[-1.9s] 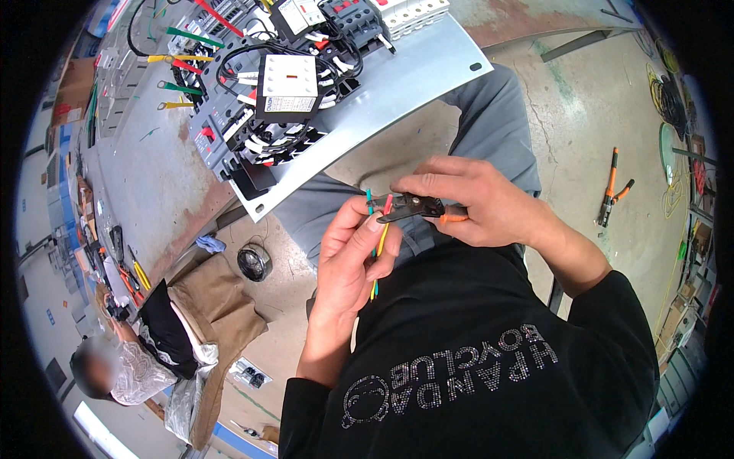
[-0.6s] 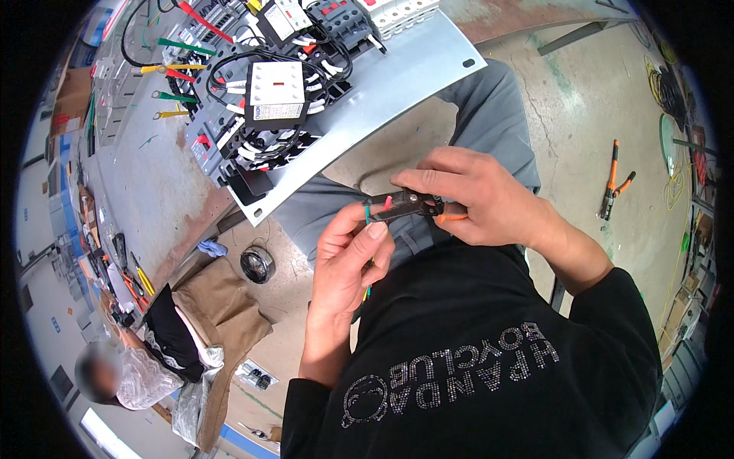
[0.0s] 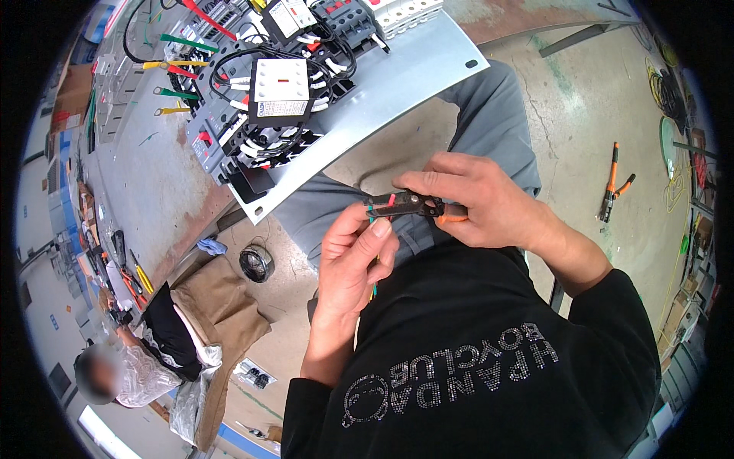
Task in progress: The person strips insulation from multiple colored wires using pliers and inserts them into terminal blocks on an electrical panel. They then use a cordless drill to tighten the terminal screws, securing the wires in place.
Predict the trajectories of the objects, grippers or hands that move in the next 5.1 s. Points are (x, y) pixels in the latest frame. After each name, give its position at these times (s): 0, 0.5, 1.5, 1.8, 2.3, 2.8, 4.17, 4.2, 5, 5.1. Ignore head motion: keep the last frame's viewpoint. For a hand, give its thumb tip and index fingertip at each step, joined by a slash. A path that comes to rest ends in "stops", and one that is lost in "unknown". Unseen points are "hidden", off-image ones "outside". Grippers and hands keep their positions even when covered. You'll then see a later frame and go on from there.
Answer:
orange-handled wire stripper: (422, 205) (458, 118) (402, 172) (405, 174) (418, 193) (417, 205) (427, 162) (421, 166) (453, 169) (425, 196)
bunch of short red, yellow and green wires: (377, 246) (386, 252) (393, 256) (391, 250) (369, 252) (372, 249) (383, 248) (384, 249) stops
left hand: (382, 222)/(390, 210) (383, 225)/(400, 224) (383, 221)/(414, 241) (400, 215)/(419, 222) (367, 216)/(385, 202) (377, 218)/(384, 206) (390, 217)/(405, 209) (392, 218)/(406, 208) (391, 221)/(408, 229) (388, 222)/(405, 231)
right hand: (438, 215)/(405, 181) (447, 157)/(431, 113) (396, 213)/(357, 173) (400, 206)/(363, 169) (430, 210)/(392, 171) (435, 211)/(397, 176) (419, 196)/(392, 144) (411, 204)/(382, 151) (445, 178)/(417, 145) (437, 200)/(406, 180)

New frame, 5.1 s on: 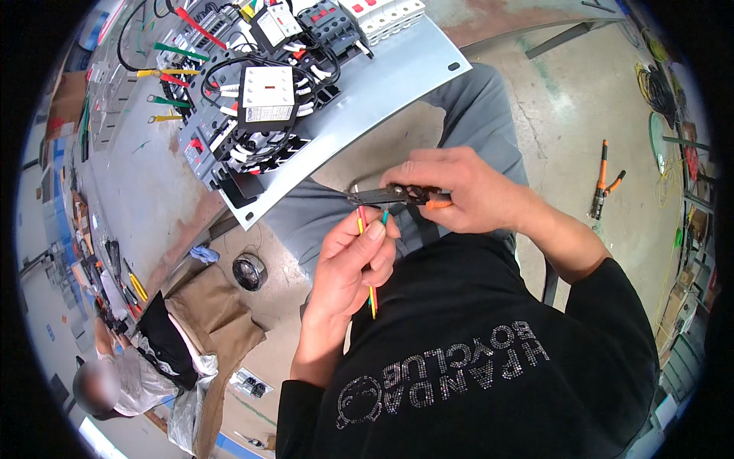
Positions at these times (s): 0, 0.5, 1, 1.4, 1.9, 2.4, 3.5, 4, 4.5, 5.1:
orange-handled wire stripper: (411, 196) (408, 199) (446, 164) (431, 182) (405, 167) (401, 177) (395, 214) (399, 210) (411, 191) (495, 130)
bunch of short red, yellow and green wires: (368, 254) (372, 253) (366, 253) (366, 256) (375, 254) (353, 246) (342, 235) (344, 232) (354, 216) (435, 154)
left hand: (375, 222)/(392, 230) (380, 218)/(393, 229) (371, 220)/(385, 227) (373, 221)/(388, 233) (374, 218)/(397, 222) (318, 209)/(329, 196) (322, 210)/(324, 190) (337, 210)/(327, 191) (353, 200)/(360, 185) (439, 116)/(460, 120)
right hand: (423, 199)/(392, 180) (422, 202)/(387, 181) (429, 169)/(401, 132) (422, 180)/(389, 157) (400, 202)/(369, 176) (397, 208)/(368, 175) (395, 248)/(372, 216) (395, 243)/(376, 211) (392, 217)/(381, 198) (465, 168)/(451, 132)

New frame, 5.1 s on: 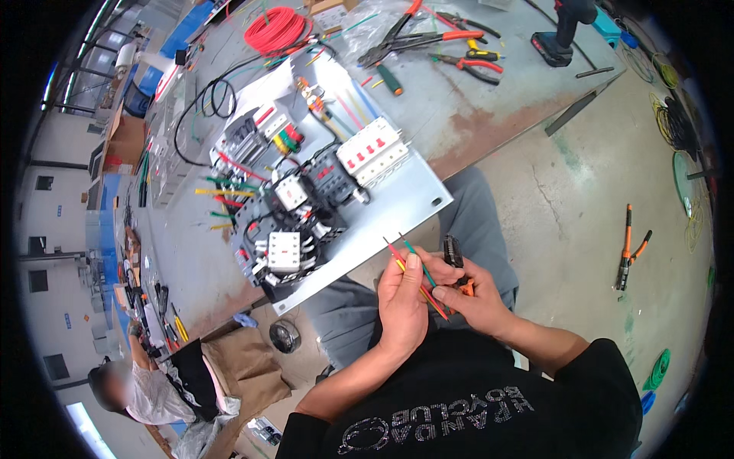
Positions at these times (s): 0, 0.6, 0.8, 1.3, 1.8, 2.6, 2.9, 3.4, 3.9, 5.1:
orange-handled wire stripper: (456, 264) (541, 191) (546, 197) (509, 232) (507, 140) (497, 70) (496, 74) (486, 66) (478, 68) (478, 68)
bunch of short red, yellow and green wires: (417, 278) (456, 121) (442, 98) stops
left hand: (408, 258)/(428, 258) (445, 78)/(456, 84) (441, 83)/(412, 87) (491, 223)/(493, 213) (407, 280)/(405, 269) (435, 283)/(432, 278) (426, 263)/(419, 253) (399, 279)/(391, 270) (315, 320)/(319, 319) (288, 297)/(288, 296)
right hand: (437, 292)/(430, 260) (531, 198)/(523, 176) (537, 203)/(529, 181) (497, 241)/(492, 224) (495, 153)/(500, 117) (498, 91)/(510, 65) (495, 89)/(506, 62) (486, 78)/(502, 59) (365, 105)/(366, 100) (303, 141)/(322, 135)

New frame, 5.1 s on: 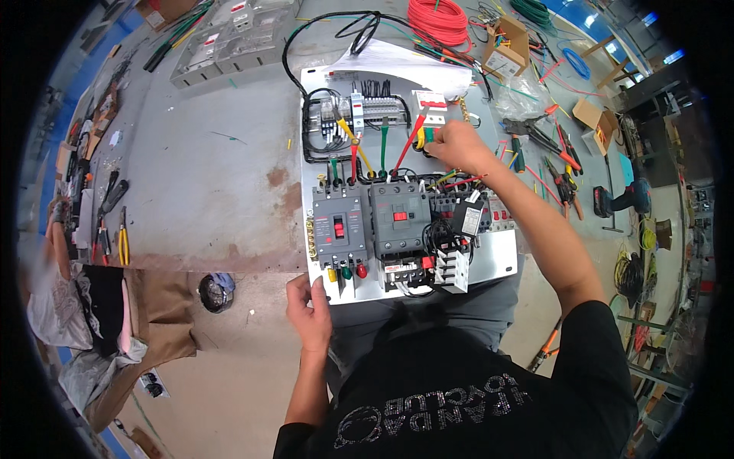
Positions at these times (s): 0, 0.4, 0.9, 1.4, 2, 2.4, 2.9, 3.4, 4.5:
metal electrical panel with breakers and wiring: (396, 184) (404, 182) (404, 182) (404, 182) (404, 182) (404, 182) (408, 185) (381, 178) (391, 173)
left hand: (317, 282)/(313, 279) (301, 269)/(294, 263) (314, 185)/(310, 167) (309, 158)/(310, 166) (303, 149)/(303, 163) (291, 183)/(280, 169) (318, 233)/(296, 207) (285, 219)/(268, 194) (496, 230)/(493, 208)
right hand: (426, 145)/(443, 153) (437, 138)/(439, 143) (509, 233)/(503, 229) (485, 250)/(484, 245) (483, 249)/(484, 246) (491, 248)/(492, 243) (500, 232)/(508, 208) (479, 239)/(483, 213) (462, 168)/(461, 164)

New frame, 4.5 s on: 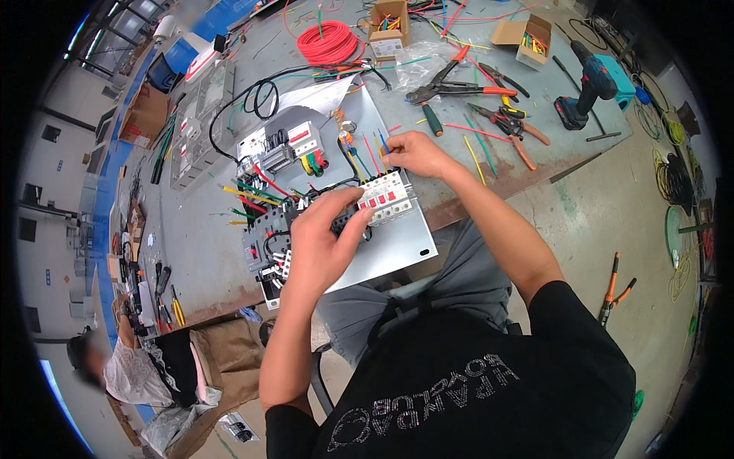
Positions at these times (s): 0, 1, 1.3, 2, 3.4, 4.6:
left hand: (362, 211)/(357, 193) (345, 152)/(340, 156) (345, 149)/(340, 152) (379, 138)/(371, 136) (382, 134)/(379, 134) (375, 157)/(374, 154)
right hand: (384, 161)/(386, 157) (383, 166)/(382, 158) (384, 166)/(383, 159) (385, 160)/(384, 157) (386, 160)/(401, 156) (384, 164)/(397, 157)

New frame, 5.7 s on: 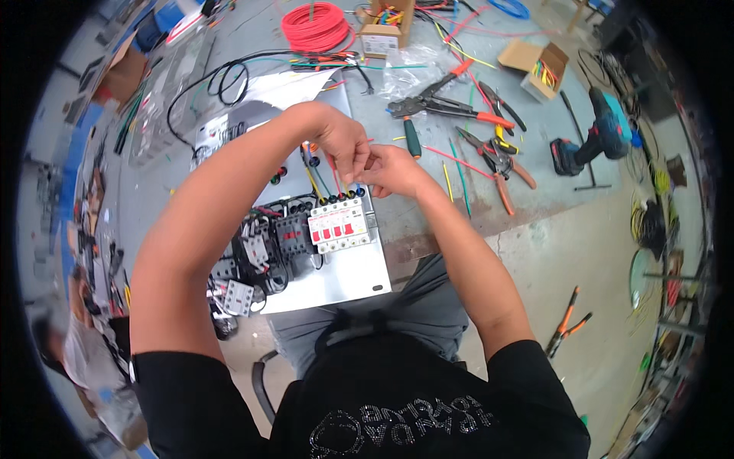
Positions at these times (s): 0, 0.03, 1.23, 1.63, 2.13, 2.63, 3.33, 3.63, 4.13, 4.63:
left hand: (346, 186)/(351, 178) (348, 186)/(353, 177) (354, 191)/(351, 172) (353, 192)/(347, 173) (355, 191)/(345, 174) (358, 168)/(353, 147) (380, 310)/(373, 294) (353, 329)/(349, 318) (283, 338)/(276, 331) (279, 345)/(283, 339)
right hand: (354, 181)/(363, 170) (357, 180)/(365, 169) (363, 182)/(363, 171) (362, 181)/(361, 171) (361, 180)/(360, 171) (356, 175)/(367, 172) (349, 184)/(363, 184) (352, 178)/(365, 177) (448, 265)/(450, 270) (455, 329)/(454, 322)

